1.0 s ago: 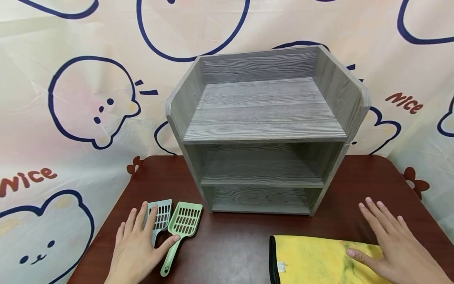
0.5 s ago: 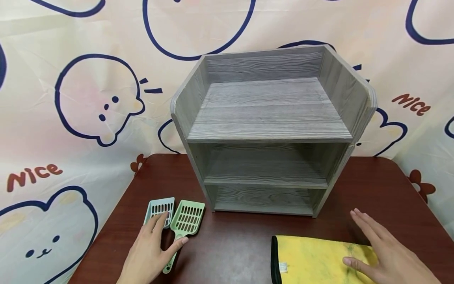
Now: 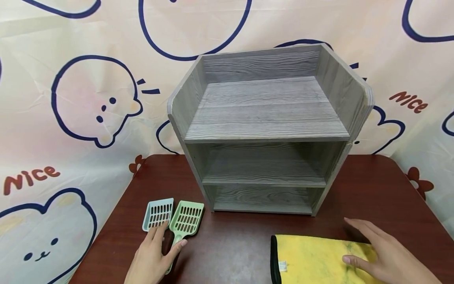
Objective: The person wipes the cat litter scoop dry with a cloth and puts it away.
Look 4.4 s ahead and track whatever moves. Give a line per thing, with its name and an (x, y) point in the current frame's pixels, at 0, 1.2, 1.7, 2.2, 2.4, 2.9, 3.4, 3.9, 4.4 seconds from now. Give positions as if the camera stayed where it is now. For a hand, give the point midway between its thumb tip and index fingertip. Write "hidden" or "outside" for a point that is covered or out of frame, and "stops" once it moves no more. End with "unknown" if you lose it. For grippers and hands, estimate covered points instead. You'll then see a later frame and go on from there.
green cat litter scoop: (183, 228) (184, 229) (190, 232) (192, 234) (193, 236) (198, 237) (218, 235) (226, 235) (234, 236)
yellow cloth with black trim: (331, 261) (329, 261) (328, 262) (328, 264) (328, 265) (329, 265) (332, 259) (338, 256) (340, 265)
left hand: (172, 231) (173, 247) (172, 247) (174, 247) (175, 247) (180, 248) (198, 245) (207, 244) (213, 244)
right hand: (339, 240) (334, 249) (337, 250) (343, 255) (345, 259) (347, 262) (354, 258) (361, 254) (353, 248)

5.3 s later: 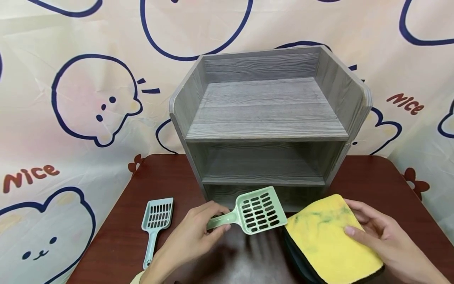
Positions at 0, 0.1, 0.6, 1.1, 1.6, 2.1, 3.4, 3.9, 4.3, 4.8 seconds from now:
green cat litter scoop: (247, 215) (249, 213) (261, 207) (268, 205) (270, 207) (259, 206) (266, 211) (260, 207) (264, 209) (266, 213)
yellow cloth with black trim: (331, 239) (330, 239) (321, 233) (312, 231) (313, 231) (333, 223) (323, 220) (310, 214) (305, 217) (297, 225)
left hand: (226, 223) (228, 221) (240, 215) (248, 212) (248, 212) (238, 210) (249, 216) (247, 212) (252, 216) (257, 219)
right hand: (338, 215) (336, 214) (320, 203) (312, 196) (313, 196) (335, 190) (329, 183) (313, 188) (304, 194) (293, 203)

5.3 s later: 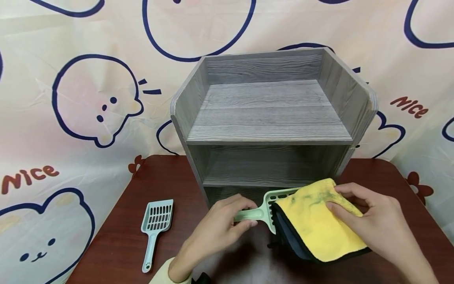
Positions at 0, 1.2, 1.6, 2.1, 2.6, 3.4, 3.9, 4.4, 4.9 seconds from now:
green cat litter scoop: (269, 211) (270, 219) (268, 214) (266, 213) (270, 221) (268, 212) (254, 209) (249, 204) (253, 202)
yellow cloth with black trim: (321, 221) (304, 232) (315, 226) (318, 224) (306, 232) (327, 220) (345, 220) (357, 223) (340, 219)
left hand: (253, 217) (259, 223) (255, 220) (253, 220) (261, 226) (247, 217) (235, 213) (228, 209) (231, 207)
right hand: (324, 199) (298, 210) (316, 205) (318, 200) (299, 208) (330, 197) (352, 194) (357, 193) (341, 193)

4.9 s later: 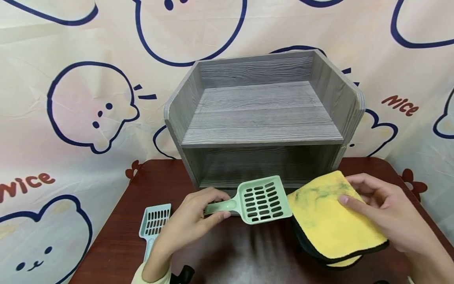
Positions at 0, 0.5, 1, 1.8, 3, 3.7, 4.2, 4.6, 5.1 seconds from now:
green cat litter scoop: (248, 203) (254, 205) (261, 207) (265, 207) (265, 207) (265, 207) (274, 205) (273, 206) (264, 204)
yellow cloth with black trim: (335, 218) (323, 223) (315, 227) (309, 229) (306, 231) (310, 229) (300, 231) (300, 232) (316, 222)
left hand: (227, 208) (233, 211) (239, 213) (243, 212) (243, 212) (243, 213) (252, 210) (251, 211) (243, 211)
right hand: (335, 192) (320, 195) (310, 195) (303, 196) (302, 197) (306, 194) (298, 193) (298, 195) (312, 189)

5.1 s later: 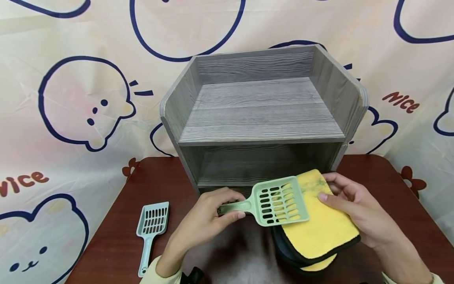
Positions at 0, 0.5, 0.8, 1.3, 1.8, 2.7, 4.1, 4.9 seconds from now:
green cat litter scoop: (263, 204) (267, 203) (271, 202) (272, 205) (263, 207) (264, 218) (273, 224) (265, 216)
yellow cloth with black trim: (316, 222) (311, 224) (304, 227) (302, 231) (318, 223) (321, 212) (294, 228) (318, 217)
left hand: (242, 210) (245, 208) (248, 208) (251, 211) (241, 212) (240, 222) (247, 226) (240, 218)
right hand: (312, 188) (307, 189) (302, 191) (299, 194) (312, 191) (320, 188) (293, 202) (315, 192)

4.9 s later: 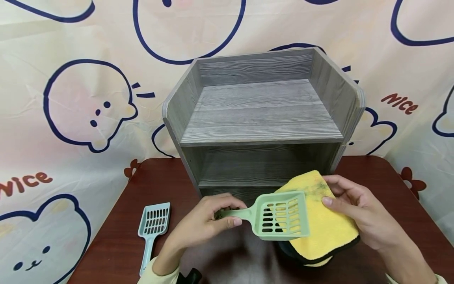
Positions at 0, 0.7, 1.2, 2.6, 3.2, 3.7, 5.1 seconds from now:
green cat litter scoop: (265, 215) (269, 216) (274, 219) (266, 214) (277, 218) (274, 219) (251, 191)
yellow cloth with black trim: (318, 216) (304, 223) (296, 226) (311, 218) (296, 225) (301, 225) (318, 229)
left hand: (240, 217) (245, 219) (250, 220) (243, 217) (251, 219) (249, 220) (229, 199)
right hand: (315, 191) (300, 197) (296, 198) (306, 193) (296, 198) (299, 199) (315, 205)

